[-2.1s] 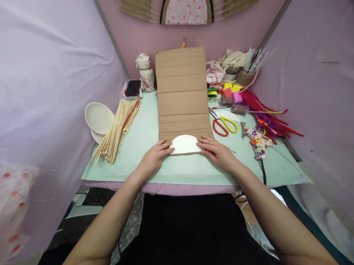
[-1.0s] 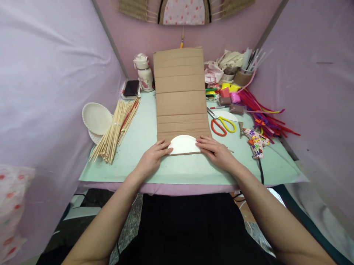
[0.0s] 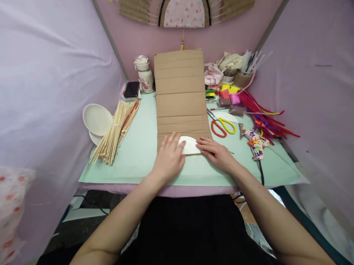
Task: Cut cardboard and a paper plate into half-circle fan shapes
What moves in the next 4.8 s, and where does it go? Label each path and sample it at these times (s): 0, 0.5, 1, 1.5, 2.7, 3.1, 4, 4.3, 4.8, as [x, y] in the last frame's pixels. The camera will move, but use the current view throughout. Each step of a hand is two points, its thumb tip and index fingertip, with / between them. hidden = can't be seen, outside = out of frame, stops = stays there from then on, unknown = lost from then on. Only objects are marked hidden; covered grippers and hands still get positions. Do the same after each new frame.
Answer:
red pen: [217, 109] [217, 109] [217, 109] [217, 109] [217, 109] [217, 109] [216, 107] [215, 105] [204, 103]
left hand: [181, 154]/[184, 144] [191, 157]/[189, 141] [191, 158]/[189, 142] [195, 158]/[188, 142] [203, 158]/[193, 141] [202, 158]/[192, 141] stops
right hand: [201, 151]/[193, 146] [205, 148]/[194, 145] [205, 148]/[195, 146] [202, 151]/[194, 146] [199, 152]/[193, 147] [202, 148]/[197, 142] [216, 105]/[217, 103] [215, 104]/[215, 103] [201, 95]/[204, 101]

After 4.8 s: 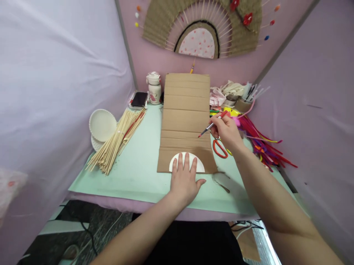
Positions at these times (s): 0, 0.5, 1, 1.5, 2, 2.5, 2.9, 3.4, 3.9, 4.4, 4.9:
red pen: [212, 124] [186, 133] [209, 156] [207, 161] stops
right hand: [210, 116]/[212, 122] [181, 134]/[182, 136] [205, 160]/[201, 155] [203, 168]/[199, 159] stops

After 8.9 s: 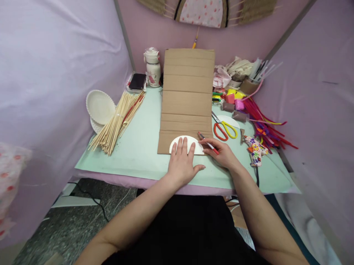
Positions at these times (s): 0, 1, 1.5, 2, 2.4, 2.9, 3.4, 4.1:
red pen: [209, 144] [208, 144] [224, 135] [173, 134] [167, 138] [167, 139] [166, 138] [168, 135]
right hand: [204, 149]/[200, 142] [203, 150]/[200, 143] [217, 135]/[213, 130] [168, 134]/[170, 139] [163, 139]/[167, 146] [163, 139]/[167, 147] [162, 139]/[167, 146] [164, 134]/[168, 141]

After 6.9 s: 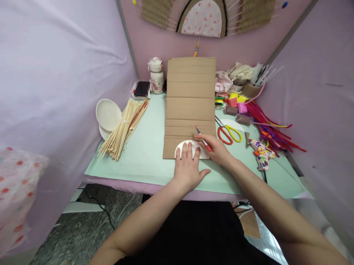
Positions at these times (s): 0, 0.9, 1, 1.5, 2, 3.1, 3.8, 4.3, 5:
red pen: [204, 139] [204, 147] [204, 147] [204, 147] [192, 135] [172, 142] [174, 137] [176, 135] [179, 133]
right hand: [199, 143]/[193, 138] [200, 149]/[196, 145] [200, 150]/[196, 145] [200, 150]/[195, 145] [187, 135]/[185, 139] [168, 143]/[170, 149] [170, 136]/[172, 143] [171, 135]/[174, 142] [175, 133]/[176, 140]

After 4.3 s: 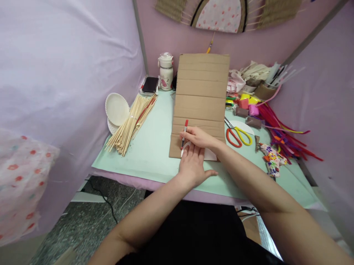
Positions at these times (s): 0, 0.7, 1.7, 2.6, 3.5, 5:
red pen: [184, 134] [187, 132] [196, 128] [199, 129] [206, 129] [219, 132]
right hand: [180, 134]/[182, 140] [183, 131]/[184, 139] [193, 127]/[192, 133] [195, 128]/[194, 134] [202, 127]/[200, 134] [214, 132]/[211, 132]

